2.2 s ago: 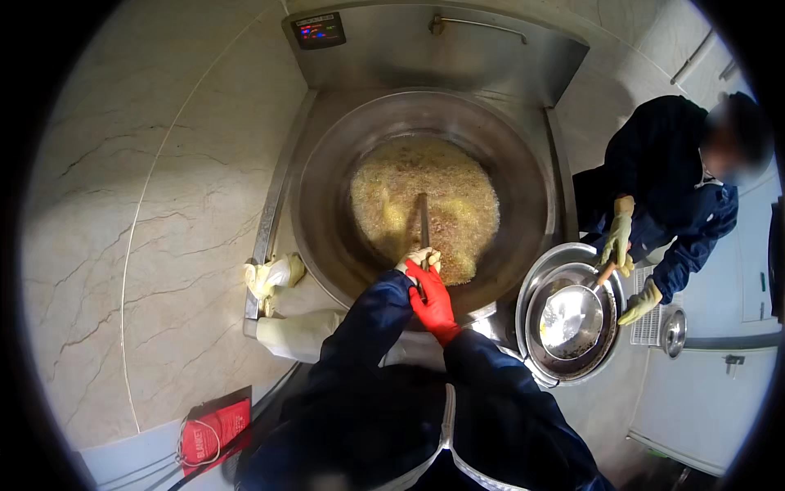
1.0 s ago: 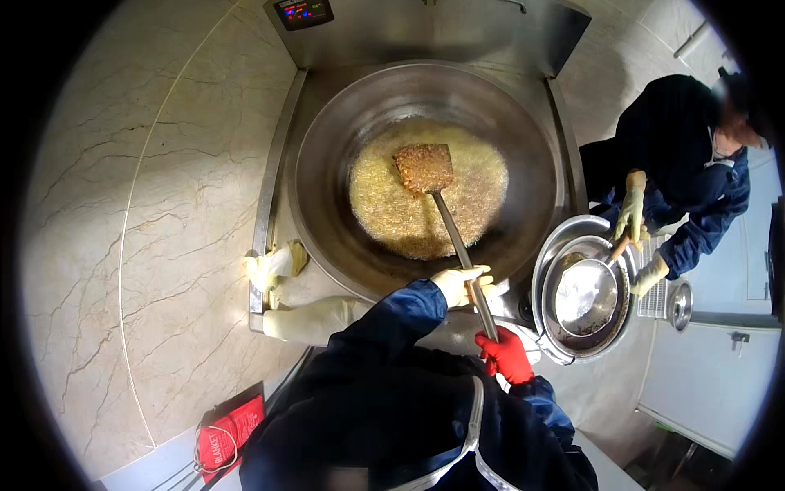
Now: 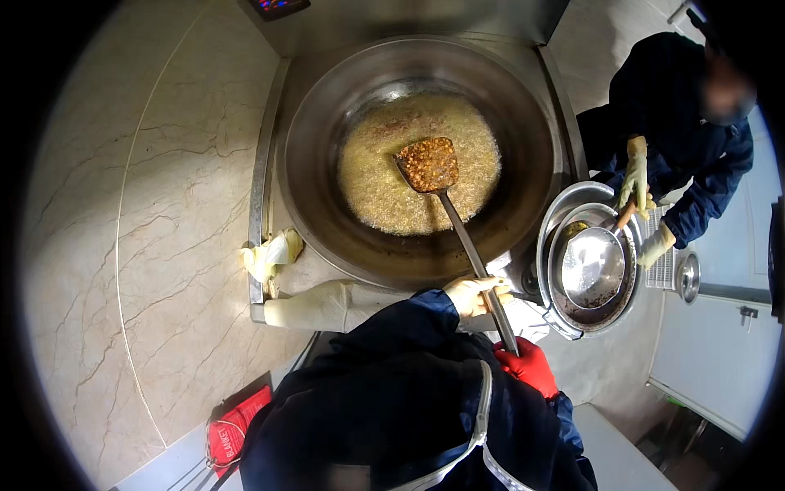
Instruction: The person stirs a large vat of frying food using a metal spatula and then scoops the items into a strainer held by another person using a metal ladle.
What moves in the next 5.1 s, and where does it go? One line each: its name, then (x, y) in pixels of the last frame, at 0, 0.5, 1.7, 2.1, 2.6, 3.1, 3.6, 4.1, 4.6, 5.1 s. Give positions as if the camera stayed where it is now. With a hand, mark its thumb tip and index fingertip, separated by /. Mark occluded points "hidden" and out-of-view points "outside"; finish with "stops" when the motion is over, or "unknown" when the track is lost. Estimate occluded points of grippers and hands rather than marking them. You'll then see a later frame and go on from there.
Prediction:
long metal spatula: (454, 221) (463, 228) (455, 181) (440, 142) (491, 215) (443, 234) (377, 205) (447, 147) (484, 273) (432, 205)
left hand: (496, 277)/(504, 282) (496, 277)/(506, 283) (465, 201)/(480, 203) (436, 235)/(459, 237) (400, 288)/(426, 281) (384, 302)/(402, 291) (382, 301)/(397, 288) (386, 316)/(404, 304) (389, 313)/(407, 301) (384, 310)/(401, 297)
right hand: (502, 355)/(502, 350) (507, 356)/(511, 338) (468, 224)/(457, 212) (449, 135)/(437, 118) (640, 67)/(600, 26) (541, 173)/(523, 145) (387, 226)/(378, 224) (515, 45)/(490, 37) (545, 147)/(504, 148) (445, 228)/(433, 227)

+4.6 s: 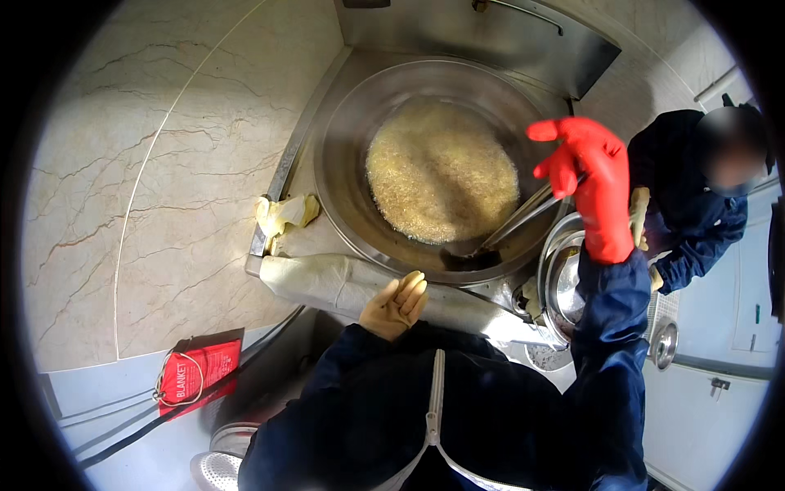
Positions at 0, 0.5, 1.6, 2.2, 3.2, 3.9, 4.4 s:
long metal spatula: (513, 223) (463, 190) (504, 221) (428, 177) (524, 200) (481, 171) (462, 139)
left hand: (394, 283)/(413, 277) (389, 281)/(407, 274) (375, 298)/(395, 288) (369, 301)/(391, 291) (372, 321)/(392, 310) (373, 308)/(392, 297) (371, 312)/(389, 300)
right hand: (573, 135)/(545, 131) (469, 211)/(459, 208) (619, 84)/(584, 80) (478, 142)/(460, 137) (585, 68)/(551, 74) (514, 171)/(502, 171) (503, 104)/(490, 97)

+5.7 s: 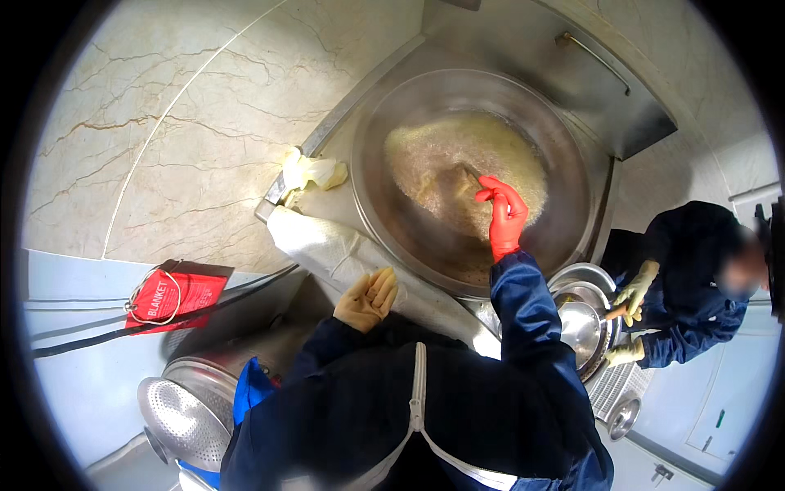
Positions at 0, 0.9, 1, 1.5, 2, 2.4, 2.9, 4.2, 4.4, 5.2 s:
long metal spatula: (473, 178) (558, 250) (537, 256) (501, 191) (505, 161) (547, 209) (486, 202) (553, 251) (525, 234) (506, 189)
right hand: (498, 192)/(488, 181) (673, 169)/(643, 152) (641, 186)/(612, 173) (537, 196)/(524, 190) (538, 151)/(527, 142) (662, 137)/(637, 119) (569, 180)/(552, 166) (644, 165)/(611, 158) (589, 190)/(568, 187) (522, 219)/(529, 206)

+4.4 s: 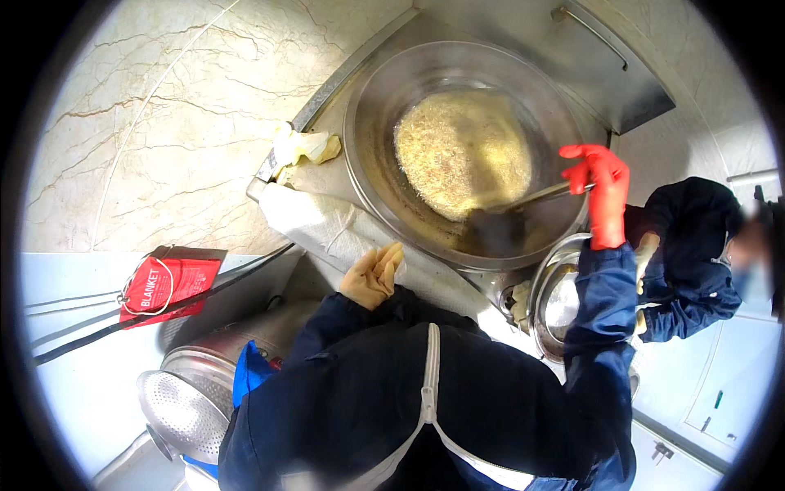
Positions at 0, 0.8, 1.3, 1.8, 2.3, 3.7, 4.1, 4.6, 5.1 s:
long metal spatula: (530, 200) (506, 158) (486, 174) (509, 217) (474, 226) (507, 233) (508, 231) (505, 216) (488, 212)
left hand: (371, 253)/(391, 247) (365, 252)/(385, 246) (354, 254)/(374, 248) (373, 244)/(390, 240) (369, 236)/(388, 235) (398, 248)/(414, 246) (396, 251)/(411, 247) (380, 253)/(397, 249) (386, 256)/(402, 253)
right hand: (594, 157)/(573, 152) (524, 188)/(530, 175) (474, 202)/(471, 210) (496, 282)/(502, 284) (466, 274)/(466, 276) (497, 337)/(491, 329) (503, 312)/(490, 306) (514, 288)/(507, 285) (478, 258)/(469, 261)

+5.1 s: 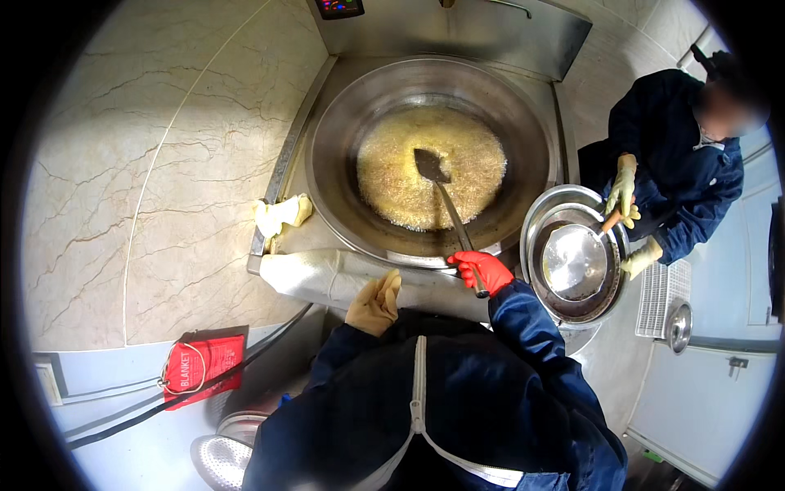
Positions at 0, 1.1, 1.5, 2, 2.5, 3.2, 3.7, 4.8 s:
long metal spatula: (450, 209) (464, 198) (475, 197) (454, 204) (429, 184) (267, 221) (288, 231) (285, 233)
left hand: (373, 283)/(388, 275) (379, 283)/(394, 275) (406, 275)/(425, 268) (484, 225)/(493, 239) (455, 219)/(456, 234) (288, 262)/(292, 266) (301, 261)/(299, 268) (456, 344)/(457, 343)
right hand: (458, 253)/(452, 260) (468, 261)/(471, 267) (498, 285)/(504, 275) (488, 264)/(478, 262) (432, 268)/(427, 271) (492, 295)/(482, 290) (503, 303)/(497, 304) (519, 337)/(517, 335)

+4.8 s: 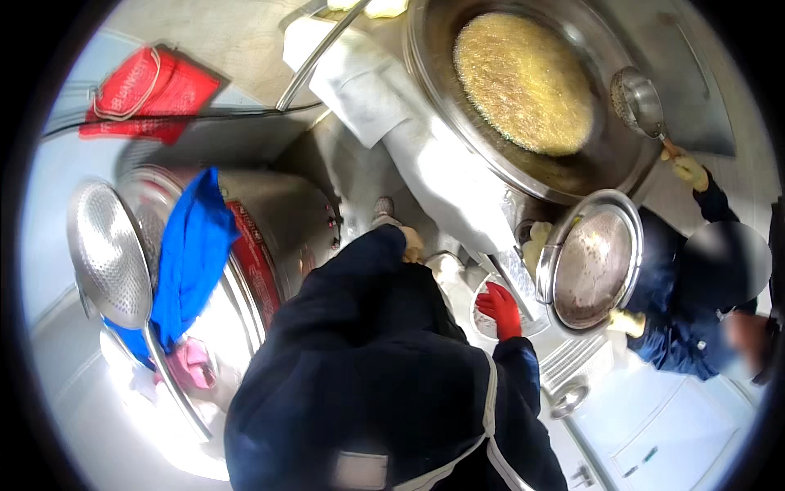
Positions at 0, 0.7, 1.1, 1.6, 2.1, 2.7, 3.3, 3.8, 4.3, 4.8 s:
left hand: (421, 245)/(421, 245) (457, 232)/(462, 227) (457, 230)/(455, 227) (422, 215)/(421, 221) (498, 228)/(504, 226) (544, 212)/(542, 212) (541, 217)/(538, 209) (541, 209)/(540, 207) (545, 212)/(545, 213) (547, 213)/(546, 213)
right hand: (491, 289)/(486, 285) (480, 278)/(477, 268) (488, 334)/(484, 328) (537, 353)/(526, 342) (585, 330)/(572, 319) stops

